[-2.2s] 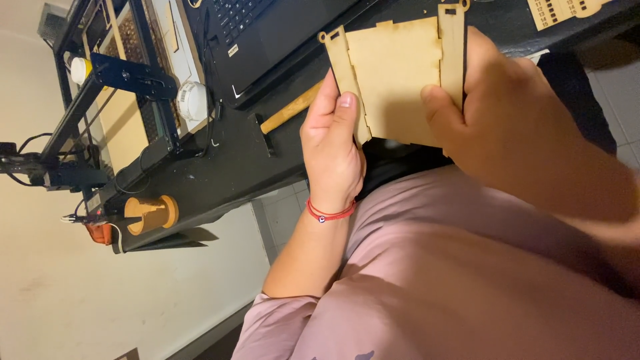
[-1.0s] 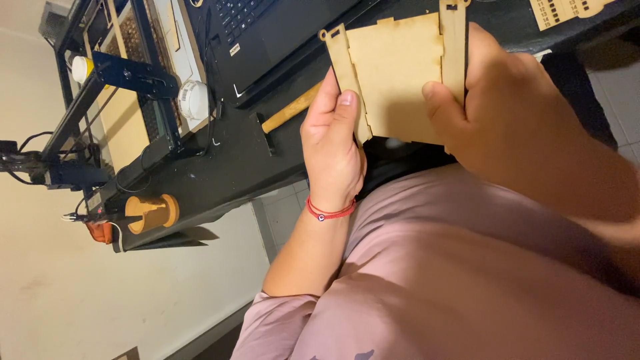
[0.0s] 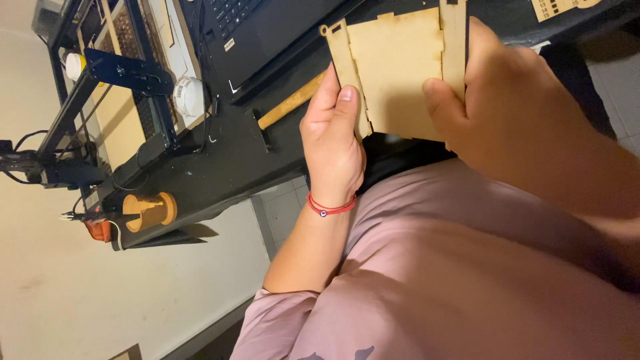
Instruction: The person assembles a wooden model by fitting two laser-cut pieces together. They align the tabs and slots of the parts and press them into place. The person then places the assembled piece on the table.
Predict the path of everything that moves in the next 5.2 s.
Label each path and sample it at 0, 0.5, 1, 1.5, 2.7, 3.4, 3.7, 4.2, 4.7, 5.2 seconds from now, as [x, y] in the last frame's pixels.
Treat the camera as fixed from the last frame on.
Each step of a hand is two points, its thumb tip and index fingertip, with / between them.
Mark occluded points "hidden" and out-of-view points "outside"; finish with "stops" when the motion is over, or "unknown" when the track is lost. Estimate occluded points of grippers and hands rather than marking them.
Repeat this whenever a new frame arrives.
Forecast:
left hand: [352, 90]/[342, 55] [350, 89]/[342, 53] [349, 89]/[340, 54] [348, 89]/[338, 54] [350, 88]/[343, 53] [348, 88]/[340, 52] [347, 89]/[338, 54] [348, 93]/[340, 56] [350, 94]/[345, 57] [361, 102]/[343, 67]
right hand: [434, 87]/[451, 43] [434, 86]/[451, 44] [431, 87]/[451, 42] [431, 86]/[450, 47] [433, 87]/[453, 47] [432, 87]/[451, 45] [431, 85]/[450, 46] [433, 83]/[444, 42] [435, 83]/[454, 55] [439, 88]/[458, 61]

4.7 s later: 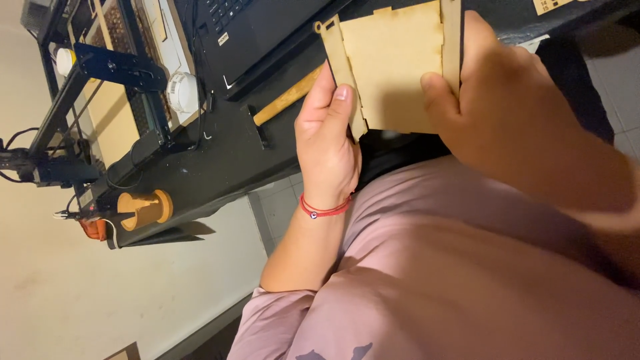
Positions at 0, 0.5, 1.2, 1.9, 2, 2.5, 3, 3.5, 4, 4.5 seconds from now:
square wooden panel with tabs: [395, 69] [402, 72] [404, 71] [408, 99] [407, 100] [407, 93] [396, 99] [392, 101] stops
narrow wooden side piece with loop: [341, 72] [351, 73] [349, 80] [356, 108] [359, 107] [358, 106] [338, 116] [336, 118] stops
narrow wooden side piece with loop: [451, 60] [459, 64] [472, 50] [468, 75] [463, 80] [458, 79] [454, 80] [449, 82] [442, 87] [442, 90]
left hand: [348, 87]/[342, 50] [359, 96]/[340, 60] [360, 100]/[335, 43] [363, 109]/[359, 62] [365, 112]/[362, 66] [365, 112]/[358, 64] [338, 117]/[355, 108] [338, 119]/[350, 118] [335, 121]/[357, 108] [336, 120]/[360, 112]
right hand: [435, 76]/[454, 47] [438, 81]/[458, 53] [441, 63]/[452, 23] [427, 81]/[445, 50] [429, 75]/[445, 60] [450, 53]/[456, 75] [441, 55]/[438, 50] [438, 56]/[431, 51] [428, 63]/[424, 53] [424, 64]/[429, 53]

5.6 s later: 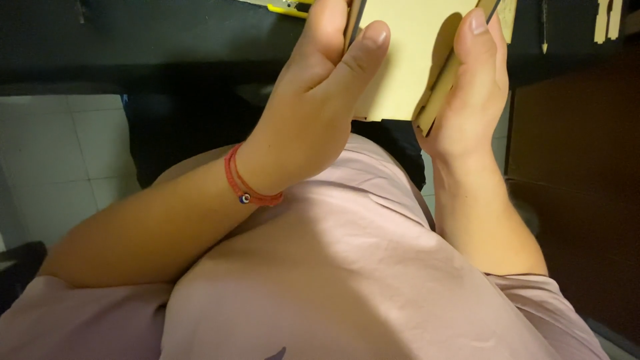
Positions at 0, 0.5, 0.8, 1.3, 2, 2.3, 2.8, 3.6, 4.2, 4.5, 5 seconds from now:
square wooden panel with tabs: [410, 48] [396, 49] [399, 52] [401, 53] [404, 49] [410, 48] [415, 47] [411, 64] [417, 54] [411, 60] [411, 52]
narrow wooden side piece with loop: [351, 32] [334, 37] [340, 40] [343, 41] [343, 42] [355, 47] [362, 49] [365, 62] [378, 57] [360, 51] [355, 31]
narrow wooden side piece with loop: [450, 60] [448, 62] [452, 63] [453, 64] [456, 60] [455, 61] [460, 66] [455, 75] [461, 65] [460, 72] [470, 72]
left hand: [380, 26]/outside [360, 59]/outside [362, 60]/outside [363, 64]/outside [358, 78]/outside [361, 82]/outside [362, 86]/outside [378, 93]/[380, 1] [380, 102]/[392, 1] [376, 91]/[381, 3] [375, 73]/[385, 6]
right hand: [473, 16]/outside [478, 22]/[447, 14] [484, 16]/[446, 9] [484, 19]/[484, 72] [469, 32]/[445, 50] [458, 38]/[459, 81] [463, 46]/[472, 94] [467, 44]/[460, 87] [480, 35]/[466, 73] [467, 41]/[449, 68] [441, 64]/[449, 75]

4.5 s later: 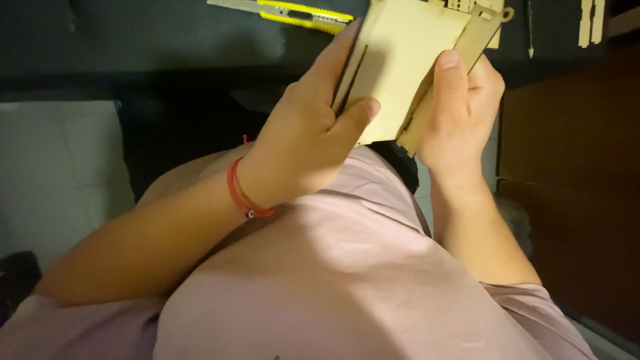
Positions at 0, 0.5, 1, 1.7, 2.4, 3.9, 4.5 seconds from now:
square wooden panel with tabs: [400, 70] [400, 62] [401, 63] [397, 62] [396, 60] [405, 89] [482, 67]
narrow wooden side piece with loop: [351, 62] [346, 42] [339, 35] [333, 29] [341, 25] [344, 47] [419, 51]
narrow wooden side piece with loop: [447, 80] [458, 80] [454, 83] [452, 85] [452, 85] [446, 118] [507, 124]
left hand: [367, 100]/[370, 16] [366, 83]/[374, 17] [359, 41]/[371, 28] [350, 20]/[352, 65] [372, 52]/[365, 57] [388, 76]/[360, 79] [453, 69]/[446, 68]
right hand: [453, 52]/[437, 76] [429, 73]/[437, 83] [427, 66]/[432, 67] [417, 69]/[428, 56] [421, 68]/[419, 57] [417, 104]/[418, 113] [490, 110]/[481, 100]

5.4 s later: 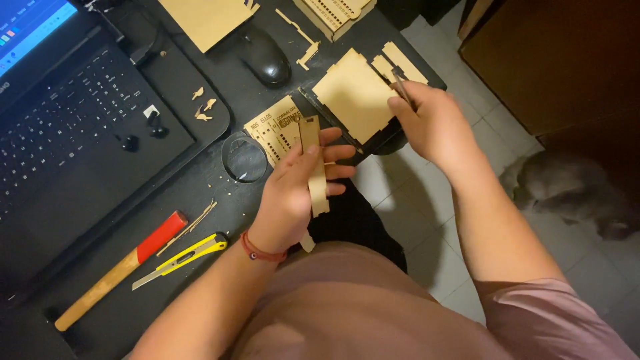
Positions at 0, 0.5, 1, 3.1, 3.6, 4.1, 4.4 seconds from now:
narrow wooden side piece with loop: [314, 167] [320, 174] [323, 172] hidden hidden hidden [359, 119]
narrow wooden side piece with loop: [402, 90] [399, 64] stops
left hand: [316, 145]/[338, 133] [325, 152]/[348, 149] [314, 149]/[345, 141] outside outside outside/[2, 350] outside
right hand: [400, 100]/[411, 118] [400, 83]/[408, 73] [423, 58]/[420, 60] outside unknown

